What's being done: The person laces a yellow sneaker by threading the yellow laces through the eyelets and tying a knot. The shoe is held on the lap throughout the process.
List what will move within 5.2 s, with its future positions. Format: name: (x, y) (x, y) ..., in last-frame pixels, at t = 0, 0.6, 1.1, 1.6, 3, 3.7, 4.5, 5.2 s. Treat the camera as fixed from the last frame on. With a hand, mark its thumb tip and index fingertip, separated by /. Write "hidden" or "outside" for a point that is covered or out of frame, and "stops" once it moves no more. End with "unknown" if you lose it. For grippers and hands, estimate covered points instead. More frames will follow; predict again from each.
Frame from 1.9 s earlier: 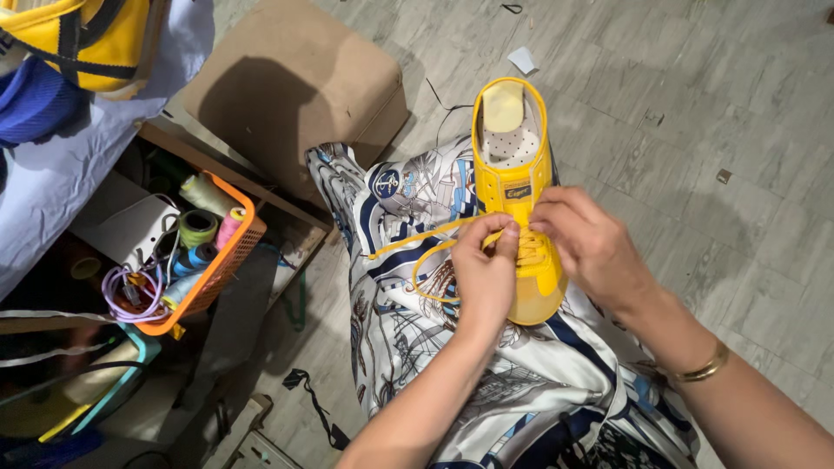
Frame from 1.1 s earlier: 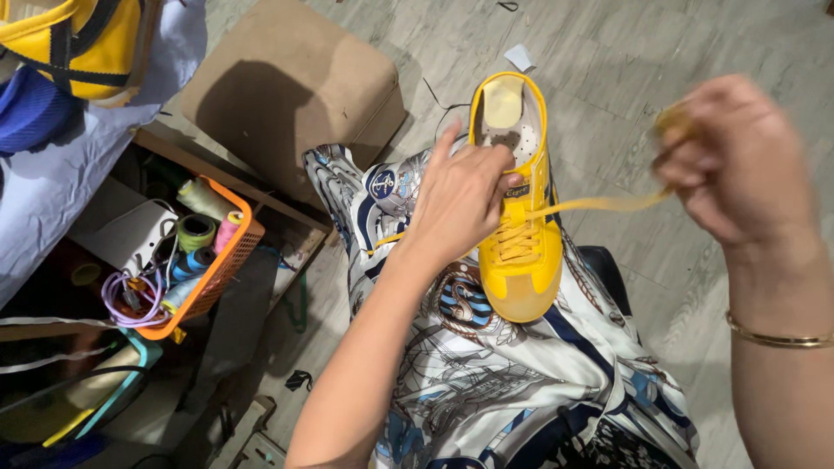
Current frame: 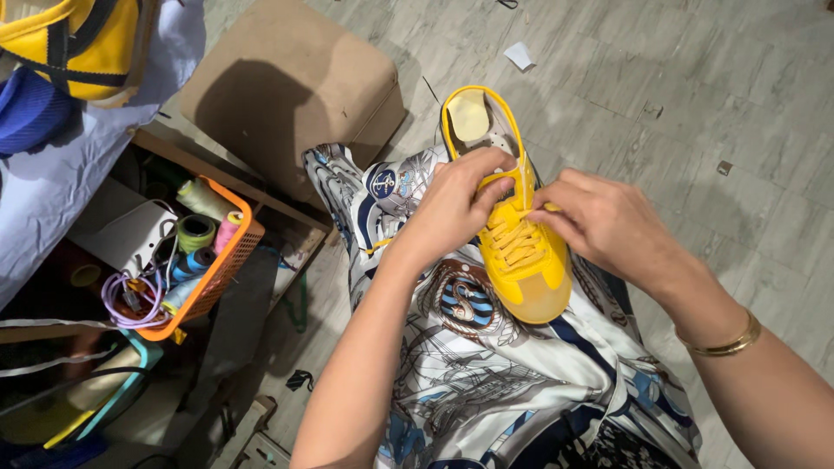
yellow shoelace: (519, 232) (526, 234) (528, 230) (529, 232) (534, 239) (528, 237) (537, 223) (528, 238)
left hand: (512, 183)/(509, 167) (511, 186)/(517, 150) (501, 172)/(522, 143) (499, 157)/(514, 143) (519, 219)/(524, 214) (514, 183)/(499, 178) (520, 192)/(514, 189) (523, 200)/(517, 199)
right hand: (536, 220)/(542, 205) (537, 210)/(546, 197) (567, 175)/(550, 170) (556, 158)/(541, 114) (551, 187)/(544, 199) (562, 203)/(561, 196) (708, 88)/(721, 79) (577, 206)/(573, 202)

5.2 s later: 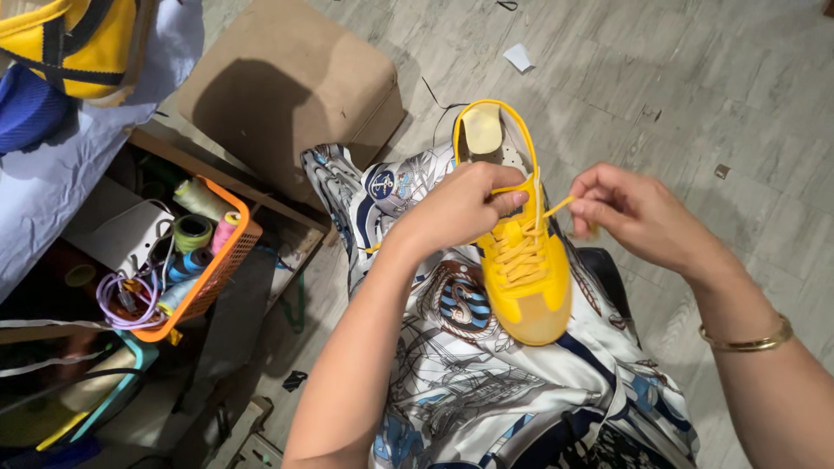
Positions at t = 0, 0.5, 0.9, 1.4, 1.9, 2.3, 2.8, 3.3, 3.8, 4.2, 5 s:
yellow shoelace: (528, 238) (525, 242) (523, 245) (519, 250) (513, 254) (513, 253) (505, 238) (507, 242) (507, 242) (508, 244) (517, 250)
left hand: (523, 201)/(517, 199) (501, 176)/(499, 165) (483, 205)/(454, 202) (482, 222)/(474, 230) (476, 222)/(482, 223) (477, 229)/(479, 217) (416, 220)/(415, 216) (374, 220)/(366, 201) (413, 235)/(410, 233) (458, 207)/(470, 235) (482, 227)/(473, 225)

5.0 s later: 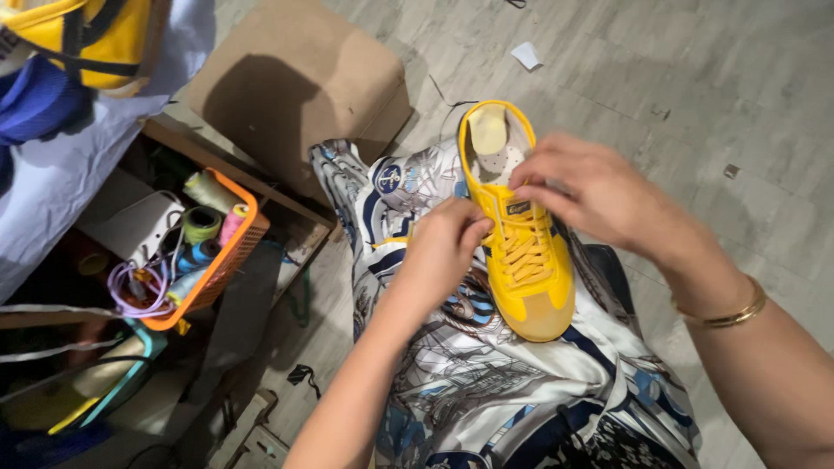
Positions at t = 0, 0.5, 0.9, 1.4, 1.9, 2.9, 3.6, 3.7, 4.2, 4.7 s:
yellow sneaker: (517, 221) (517, 221) (500, 202) (502, 186) (505, 188) (516, 194) (513, 193) stops
yellow shoelace: (521, 245) (520, 248) (509, 229) (493, 209) (498, 220) (502, 213) (492, 216) (492, 217) (515, 223) (519, 228)
left hand: (487, 222)/(478, 220) (477, 227)/(482, 223) (481, 203)/(473, 198) (458, 182)/(457, 181) (477, 197)/(469, 199) (409, 244)/(400, 216) (81, 441)/(166, 445) (189, 366)/(223, 386) (504, 205)/(512, 183) (511, 201)/(512, 190)
right hand: (520, 199)/(518, 186) (505, 220)/(507, 234) (505, 202)/(507, 189) (513, 159)/(512, 146) (500, 177)/(507, 164) (525, 166)/(522, 160) (534, 164)/(539, 116) (541, 165)/(545, 117) (547, 169)/(550, 125) (547, 171)/(551, 126)

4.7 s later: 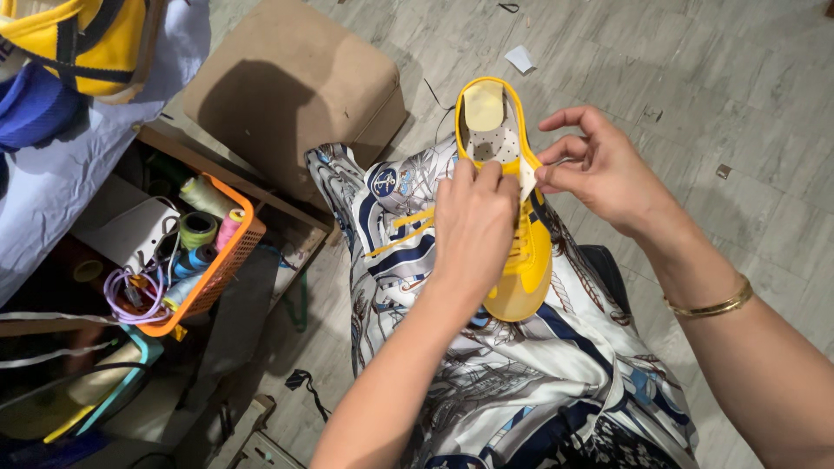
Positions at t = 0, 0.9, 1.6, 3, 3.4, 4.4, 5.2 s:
yellow sneaker: (504, 199) (518, 202) (515, 206) (520, 210) stops
yellow shoelace: (515, 229) (531, 217) (523, 228) (532, 227) (538, 219) (532, 224) (523, 234)
left hand: (507, 203)/(507, 192) (522, 164)/(518, 160) (491, 200)/(518, 170) (537, 176)/(522, 182) (487, 206)/(466, 197) (464, 240)/(449, 229) (471, 198)/(481, 180)
right hand: (542, 173)/(545, 128) (707, 115)/(718, 92) (547, 172)/(558, 174) (564, 184)/(559, 185) (639, 167)/(618, 165) (751, 98)/(739, 97) (515, 195)/(511, 182)

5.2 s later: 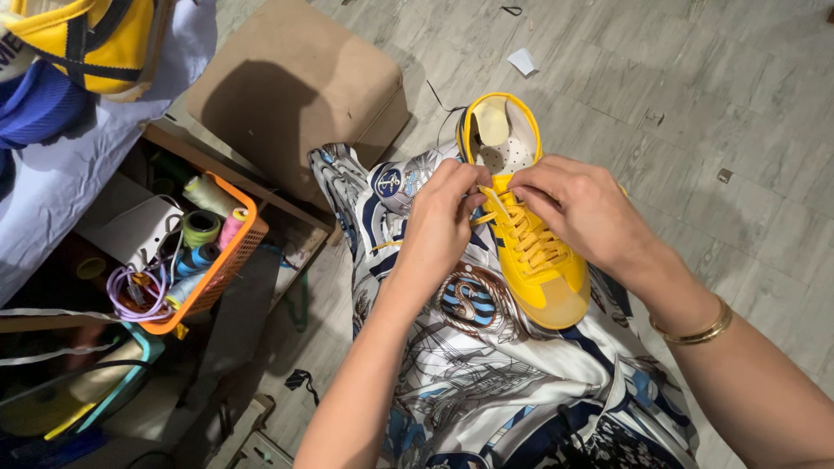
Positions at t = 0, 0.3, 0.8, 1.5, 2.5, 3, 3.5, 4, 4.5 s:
left hand: (475, 198)/(485, 181) (471, 200)/(479, 183) (478, 199)/(482, 183) (484, 208)/(475, 201) (412, 219)/(402, 202) (464, 222)/(494, 191) (494, 195)/(489, 158) (484, 191)/(479, 181) (484, 197)/(477, 183)
right hand: (519, 195)/(515, 183) (514, 202)/(512, 192) (511, 195)/(510, 185) (506, 201)/(500, 190) (528, 185)/(516, 179) (534, 187)/(528, 181) (557, 183)/(522, 175) (549, 169)/(518, 157) (539, 177)/(527, 169)

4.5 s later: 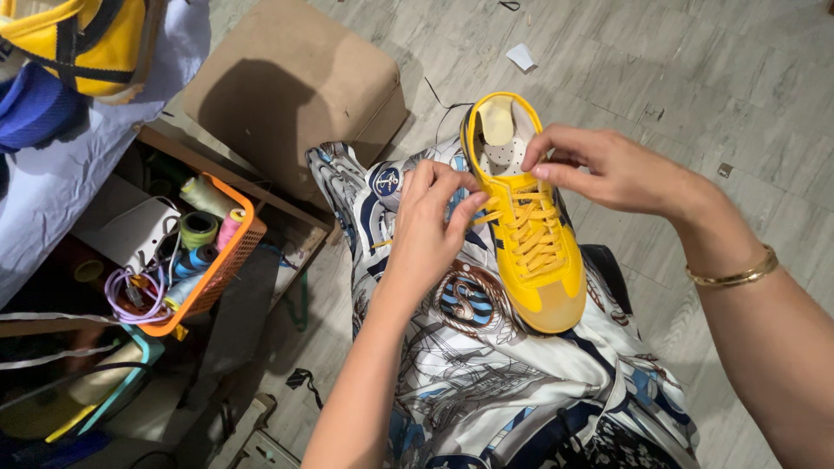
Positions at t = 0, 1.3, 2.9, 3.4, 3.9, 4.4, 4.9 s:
yellow shoelace: (526, 231) (528, 233) (533, 235) (536, 228) (537, 223) (543, 234) (535, 226)
left hand: (481, 197)/(475, 183) (484, 198)/(499, 181) unknown
right hand: (537, 177)/(525, 169) (534, 189)/(526, 178) outside unknown

